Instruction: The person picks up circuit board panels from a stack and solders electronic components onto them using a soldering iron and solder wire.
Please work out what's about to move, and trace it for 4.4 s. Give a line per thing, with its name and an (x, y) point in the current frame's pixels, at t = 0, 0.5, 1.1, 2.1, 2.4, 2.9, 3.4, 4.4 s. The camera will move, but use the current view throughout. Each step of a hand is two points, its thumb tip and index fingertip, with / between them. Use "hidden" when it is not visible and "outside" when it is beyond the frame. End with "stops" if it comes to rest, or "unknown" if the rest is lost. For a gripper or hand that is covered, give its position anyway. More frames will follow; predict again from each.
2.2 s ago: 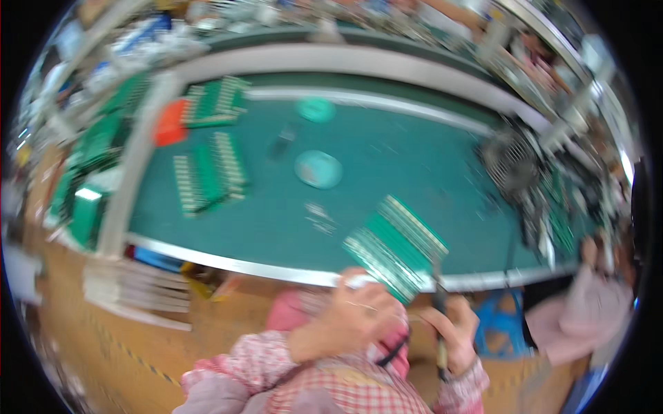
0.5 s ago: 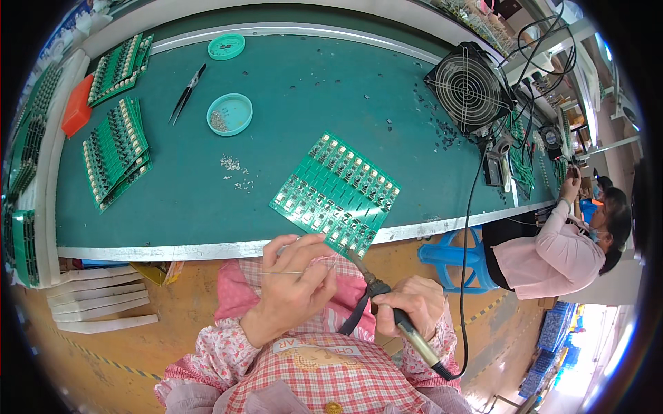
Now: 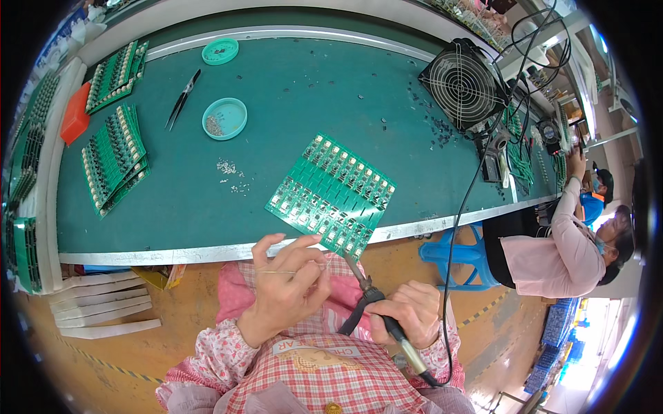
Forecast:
soldering iron: (387, 319) (413, 313) (429, 257) (437, 271) (423, 302) (413, 307) (403, 317) (418, 317)
thin solder wire: (293, 271) (295, 273) (295, 270) (296, 275) (300, 275) (303, 273) (303, 273) (312, 275)
left hand: (321, 270)/(313, 281) (323, 272)/(316, 281) (325, 268)/(319, 275) (326, 274)/(317, 286) (330, 275)/(322, 287) (332, 272)/(325, 279) (332, 271)/(326, 279) (339, 276)/(330, 285)
right hand: (374, 309)/(372, 306) (392, 302)/(398, 297) (420, 239)/(412, 249) (436, 257)/(429, 263) (411, 289)/(416, 288) (394, 295)/(402, 292) (384, 303)/(390, 300) (399, 306)/(406, 304)

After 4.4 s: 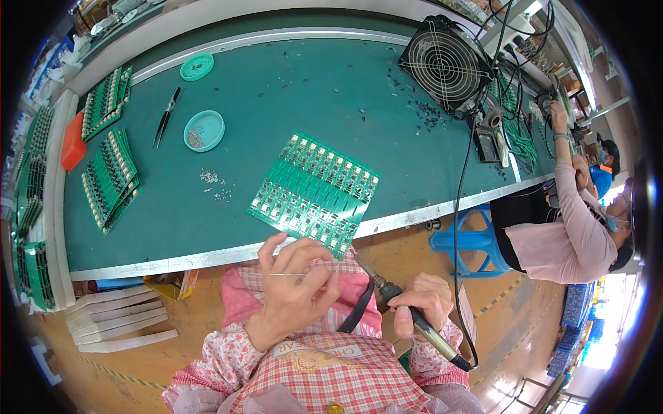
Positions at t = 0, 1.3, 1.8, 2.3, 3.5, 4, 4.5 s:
green circuit board panel: (314, 194) (314, 194) (313, 196) (298, 160) (319, 148) stops
soldering iron: (411, 313) (424, 298) (382, 176) (402, 189) (408, 189) stops
thin solder wire: (301, 274) (299, 279) (269, 250) (236, 216) (240, 188) (243, 193) (245, 188)
left hand: (329, 274)/(320, 283) (324, 275)/(316, 284) (304, 262)/(319, 249) (264, 232)/(275, 220) (266, 197)/(264, 171) (268, 195)/(269, 170) (270, 196)/(272, 170)
right hand: (392, 301)/(397, 299) (403, 292)/(409, 288) (373, 189)/(374, 156) (372, 200)/(392, 167) (377, 200)/(406, 179) stops

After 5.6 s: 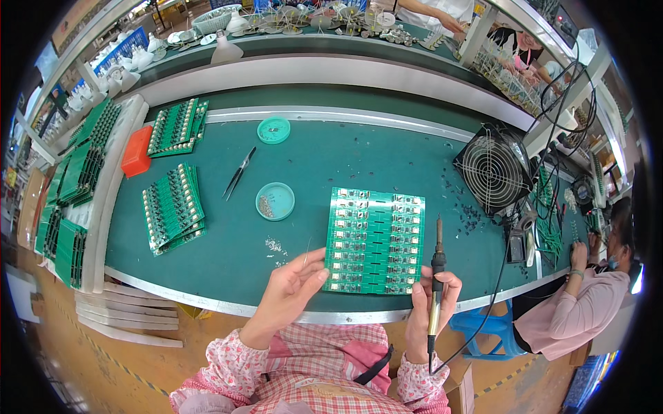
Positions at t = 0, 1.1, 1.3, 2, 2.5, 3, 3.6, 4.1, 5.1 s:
thin solder wire: (306, 261) (304, 261) (300, 259) (310, 254) (316, 251) (309, 253) (300, 255) stops
left hand: (324, 275)/(329, 249) (324, 275)/(329, 250) (321, 275)/(326, 250) (314, 275)/(318, 254) (335, 272)/(343, 246) (335, 267)/(342, 250) (316, 266)/(325, 248) (313, 266)/(322, 249) (318, 274)/(327, 252)

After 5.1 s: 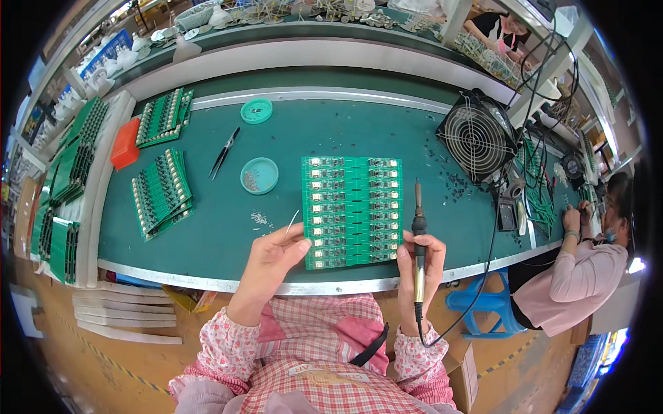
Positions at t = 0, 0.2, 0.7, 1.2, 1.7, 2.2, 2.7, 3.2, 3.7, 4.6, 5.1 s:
green circuit board panel: (353, 212) (355, 209) (353, 208) (220, 174) (46, 243) (61, 246) stops
green circuit board panel: (161, 193) (161, 193) (161, 193) (161, 193) (161, 193) (161, 193) (161, 193) (161, 193) (160, 184) (354, 255) (354, 257)
soldering iron: (420, 248) (421, 248) (419, 247) (426, 250) (424, 245) (426, 240) (431, 243) (419, 245) (430, 254) (407, 257) (390, 284)
thin solder wire: (287, 230) (290, 229) (292, 223) (162, 214) (109, 251) (77, 279) (58, 298) (118, 232) (127, 189) (286, 260) (308, 300)
left hand: (305, 244)/(313, 223) (311, 245)/(316, 221) (313, 243)/(320, 222) (182, 224)/(185, 206) (54, 275)/(53, 267) (61, 273)/(63, 269) (63, 279)/(61, 279) (155, 188)/(133, 191) (142, 183)/(139, 181) (317, 262)/(305, 251) (338, 315)/(321, 308)
right hand: (400, 250)/(415, 239) (403, 250)/(419, 238) (407, 247)/(421, 236) (414, 244)/(422, 234) (410, 243)/(420, 230) (415, 235)/(421, 226) (418, 239)/(424, 230) (411, 242)/(416, 233) (414, 250)/(421, 239) (393, 265)/(399, 245) (362, 311)/(367, 299)

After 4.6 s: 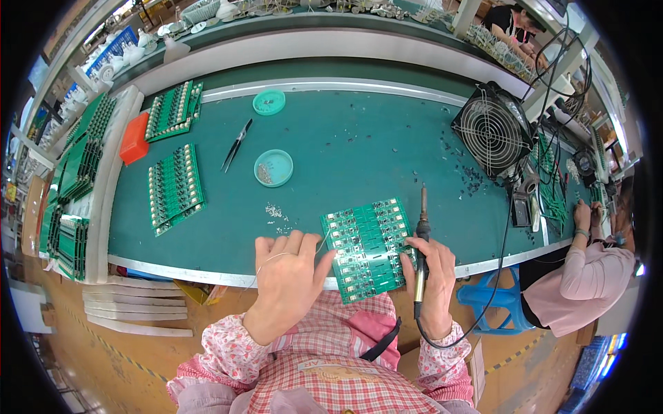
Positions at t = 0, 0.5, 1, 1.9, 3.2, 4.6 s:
green circuit board panel: (369, 250) (368, 251) (409, 227) (361, 244) stops
soldering iron: (422, 253) (405, 280) (456, 258) (410, 271) (382, 305) (374, 315)
thin solder wire: (300, 256) (322, 296) (292, 271) (289, 280) stops
left hand: (332, 257)/(320, 246) (352, 311)/(335, 304) (297, 276)/(287, 284) (302, 277)/(298, 284) (313, 273)/(305, 278) (313, 273)/(306, 277)
right hand: (407, 260)/(414, 240) (375, 307)/(381, 295) (433, 266)/(442, 252) (398, 288)/(390, 275) (358, 292)/(367, 285) (354, 303)/(359, 296)

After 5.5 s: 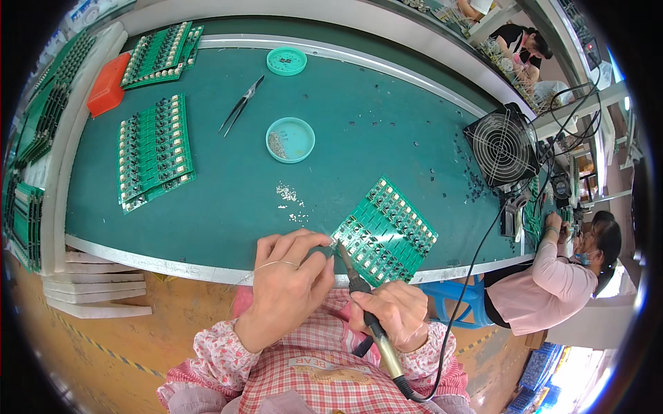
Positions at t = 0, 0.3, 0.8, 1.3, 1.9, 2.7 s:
soldering iron: (371, 316) (396, 318) (407, 313) (384, 323) (407, 324) (405, 320)
thin solder wire: (295, 265) (294, 266) (305, 272) (307, 270) (302, 275) (313, 273)
left hand: (327, 265)/(321, 267) (326, 267)/(319, 270) (336, 271)/(328, 276) (334, 269)/(329, 272) (332, 273)/(325, 280) (341, 273)/(336, 276)
right hand: (354, 298)/(361, 295) (367, 300)/(376, 297) (379, 297)/(394, 292) (363, 302)/(371, 300) (383, 306)/(394, 303) (380, 303)/(393, 300)

